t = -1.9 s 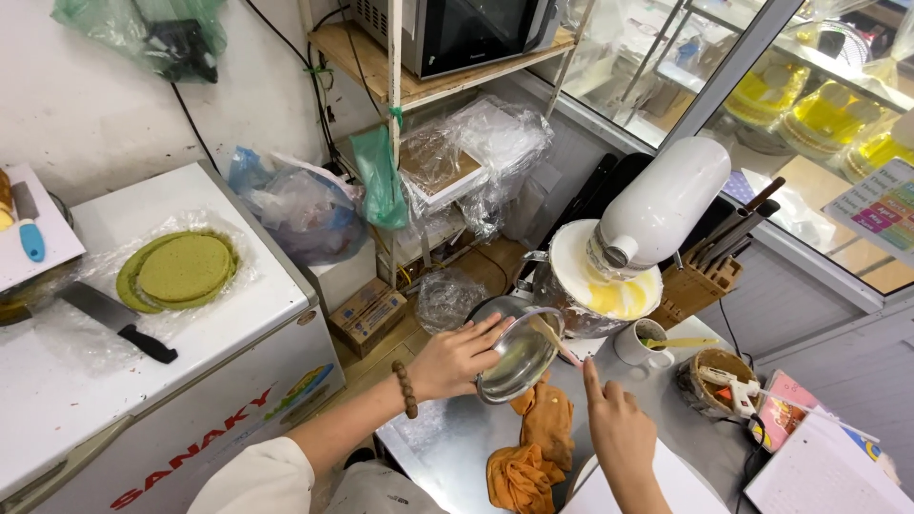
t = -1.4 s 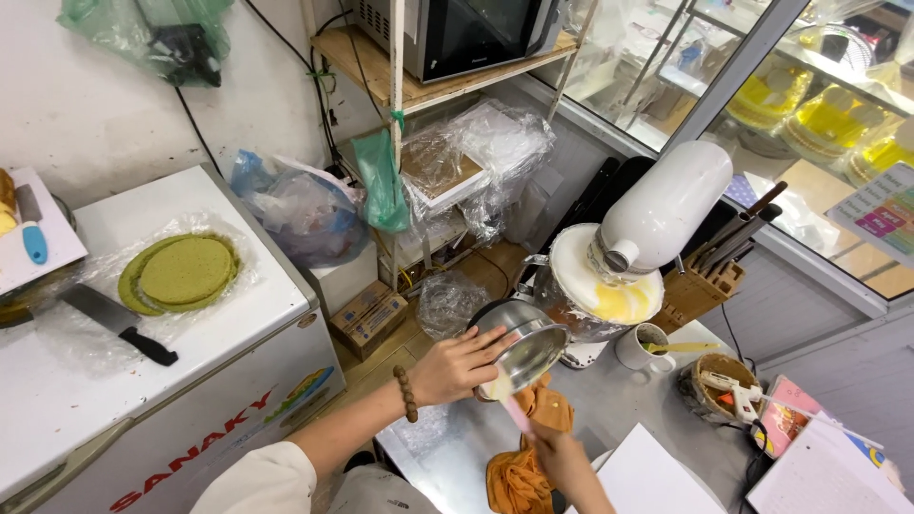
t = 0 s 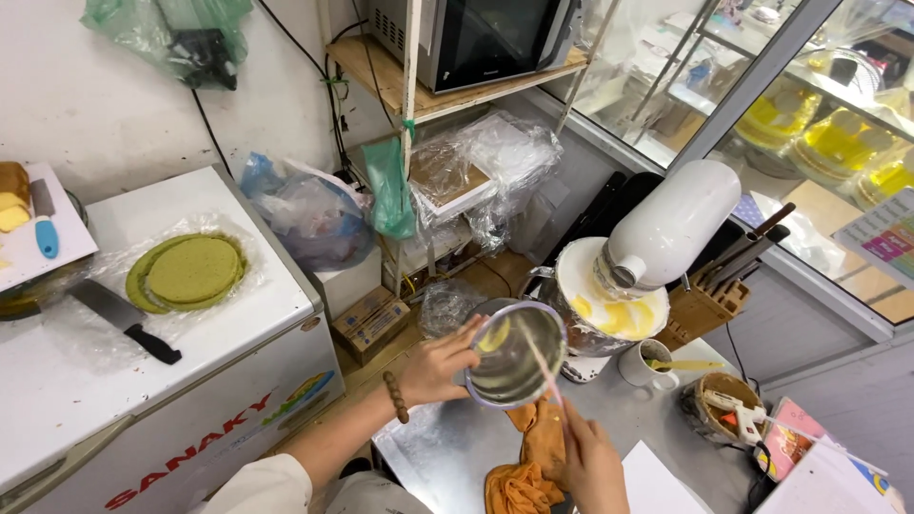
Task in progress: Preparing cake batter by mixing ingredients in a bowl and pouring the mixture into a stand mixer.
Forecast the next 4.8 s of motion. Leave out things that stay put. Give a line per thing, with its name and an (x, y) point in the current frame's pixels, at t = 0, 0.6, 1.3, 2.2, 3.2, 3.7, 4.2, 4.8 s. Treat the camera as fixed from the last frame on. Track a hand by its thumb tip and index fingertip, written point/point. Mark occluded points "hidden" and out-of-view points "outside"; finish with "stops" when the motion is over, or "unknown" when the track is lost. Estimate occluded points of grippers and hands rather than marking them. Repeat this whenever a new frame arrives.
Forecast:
small stainless steel bowl: (514, 353) (524, 353) (518, 343) (512, 334) (461, 331) (490, 358) (520, 377) (534, 351)
pink silicone spatula: (544, 368) (543, 358) (518, 366) (501, 377) (577, 354) (533, 413) (545, 394) (526, 416)
left hand: (487, 383)/(465, 370) (486, 386)/(465, 367) (478, 384)/(476, 366) (472, 378)/(461, 362) (432, 368)/(413, 343) (455, 389)/(441, 364) (468, 410)/(458, 383) (488, 383)/(476, 380)
right hand: (564, 433)/(561, 400) (553, 409)/(549, 374) (542, 413)/(543, 388) (514, 407)/(507, 396) (568, 404)/(578, 373) (571, 461)/(572, 434) (576, 452)/(570, 419) (555, 461)/(549, 439)

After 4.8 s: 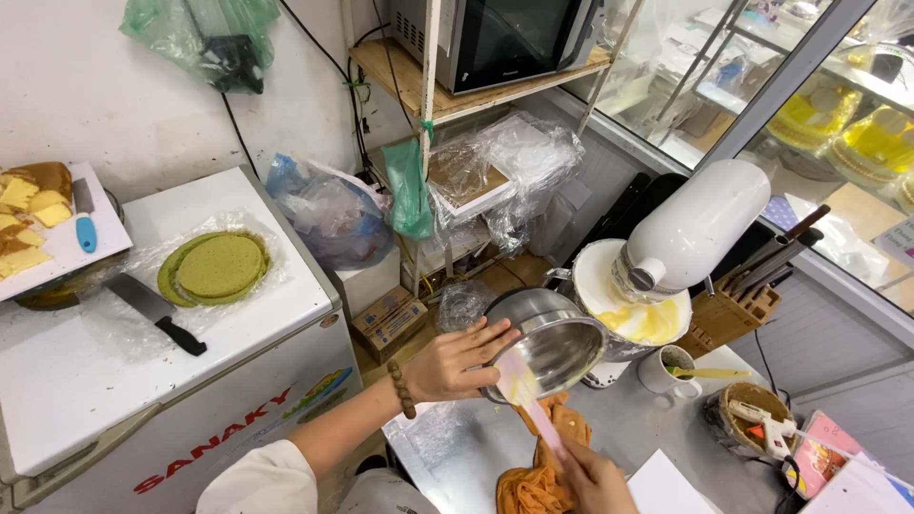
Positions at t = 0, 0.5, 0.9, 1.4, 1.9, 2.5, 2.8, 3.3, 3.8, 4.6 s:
small stainless steel bowl: (546, 347) (551, 332) (512, 317) (464, 403) (454, 412) stops
pink silicone spatula: (538, 414) (540, 395) (598, 374) (591, 393) (719, 338) (663, 361) (607, 326) (623, 346) (659, 410) (663, 352)
left hand: (499, 378)/(488, 374) (511, 377)/(500, 372) (486, 364)/(464, 349) (445, 445)/(425, 418) (416, 458)/(399, 368) (399, 452)/(373, 375) (402, 450)/(377, 371) (402, 451)/(380, 377) (413, 450)/(398, 372) (417, 458)/(408, 384)
right hand: (567, 460)/(561, 437) (544, 424)/(551, 402) (602, 426)/(586, 403) (595, 445)/(604, 416) (738, 369)/(738, 352) (686, 371)/(684, 378) (628, 340)/(621, 349) (644, 371)/(644, 398) (686, 433)/(696, 469) (652, 386)/(668, 364)

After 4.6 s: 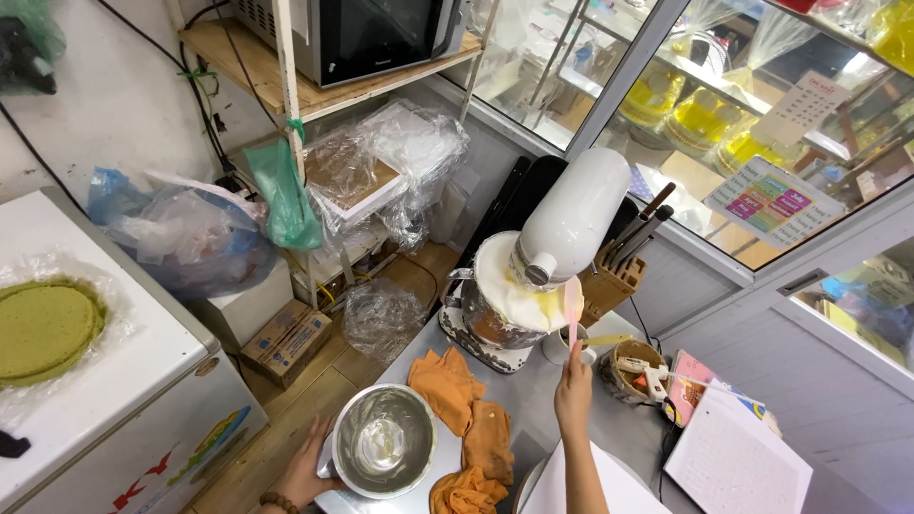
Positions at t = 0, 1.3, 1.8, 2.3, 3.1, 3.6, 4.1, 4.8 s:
pink silicone spatula: (574, 328) (590, 360) (584, 344) (508, 360) (489, 329) (564, 380) (568, 365) (545, 362)
right hand: (568, 363)/(579, 339) (590, 369)/(580, 377) (586, 383)/(591, 367) (525, 412)/(525, 392) (507, 374)/(507, 352) (571, 433)/(574, 405) (585, 399)/(585, 383) (548, 408)/(551, 382)

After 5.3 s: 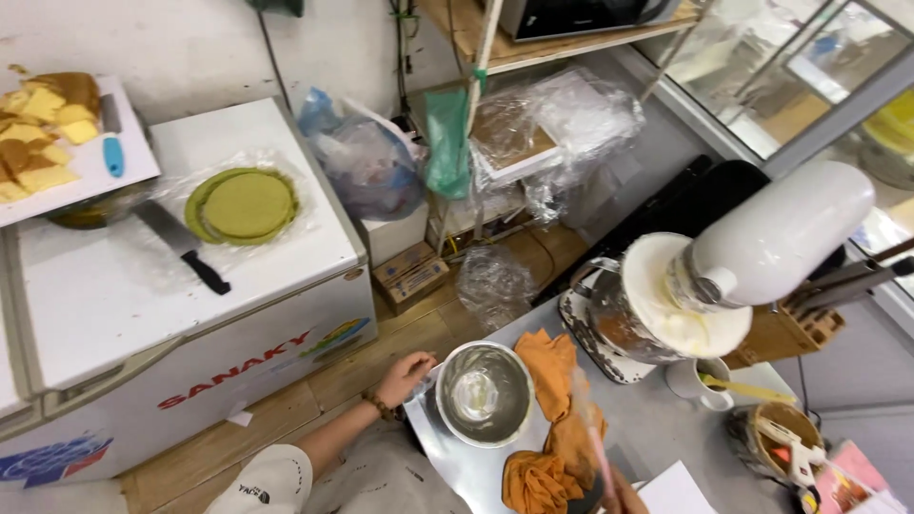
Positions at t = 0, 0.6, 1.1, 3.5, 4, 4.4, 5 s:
small stainless steel bowl: (484, 394) (493, 400) (562, 417) hidden hidden hidden hidden
pink silicone spatula: (597, 445) (619, 449) outside hidden (758, 354) (726, 379) (645, 320)
left hand: (430, 373)/(435, 357) (464, 362)/(459, 375) (499, 361)/(501, 377) (436, 388)/(438, 348) (421, 407)/(423, 371) (425, 406)/(426, 373) (429, 411)/(427, 373)
right hand: (611, 474)/(617, 455) (627, 503)/(628, 488) outside unknown

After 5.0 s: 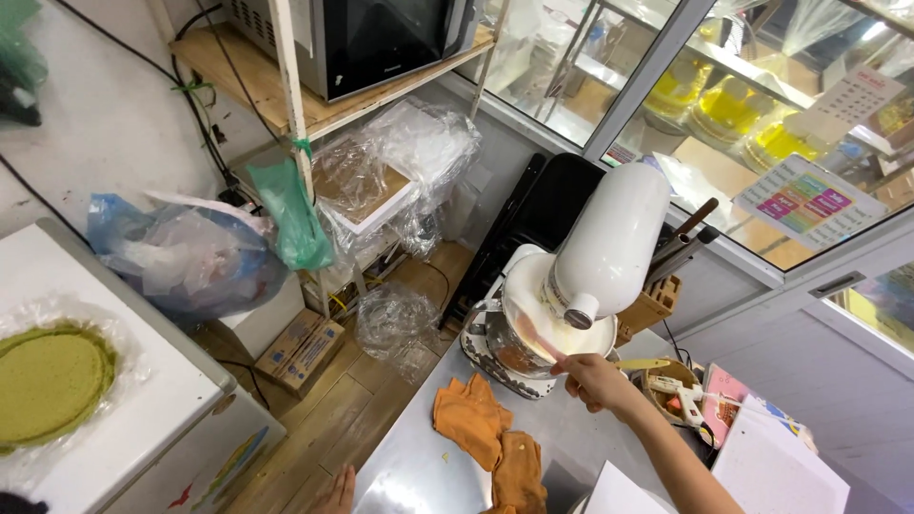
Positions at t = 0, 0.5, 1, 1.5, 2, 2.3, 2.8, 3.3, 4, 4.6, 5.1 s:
pink silicone spatula: (544, 343) (584, 394) (630, 389) (603, 428) (658, 320) (639, 299) (625, 347) (577, 364) (595, 399) (608, 353) (652, 422)
left hand: (369, 511)/(354, 467) outside/(351, 464) outside/(346, 461) outside/(345, 459) outside/(345, 456) (360, 506)/(345, 460) outside/(341, 461) outside/(344, 459) outside/(344, 460) outside/(345, 461) outside/(345, 457)
right hand: (563, 361)/(557, 382) (602, 408)/(613, 442) (658, 431)/(656, 405) (621, 470)/(624, 437) (692, 356)/(679, 325) (656, 309)/(643, 292) (648, 354)/(630, 343) (592, 374)/(586, 369) (617, 410)/(622, 439) (616, 397)/(623, 371) (659, 474)/(660, 448)

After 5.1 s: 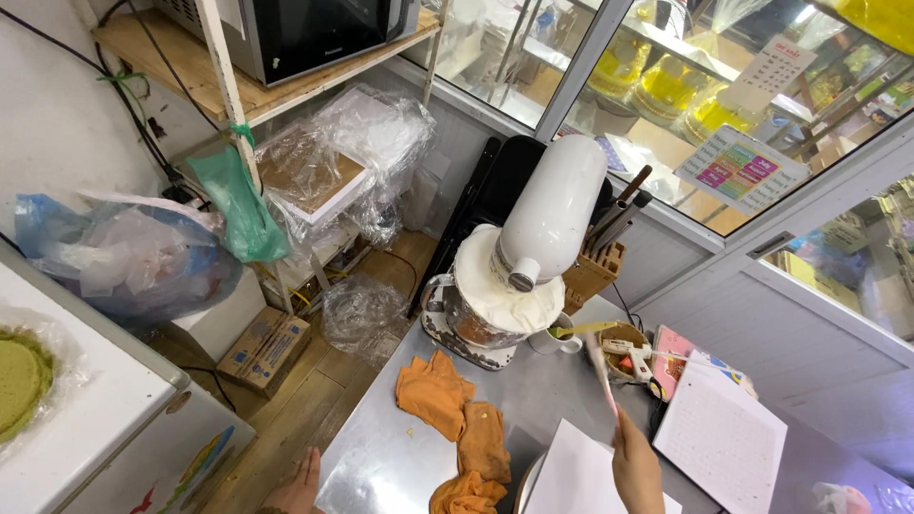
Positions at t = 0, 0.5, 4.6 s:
pink silicone spatula: (606, 384) (557, 358) (610, 405)
left hand: (327, 509)/(316, 449) (327, 506)/(314, 452) (371, 492)/(370, 459)
right hand: (613, 430)/(614, 407) (570, 402)/(572, 384) (614, 445)/(619, 437)

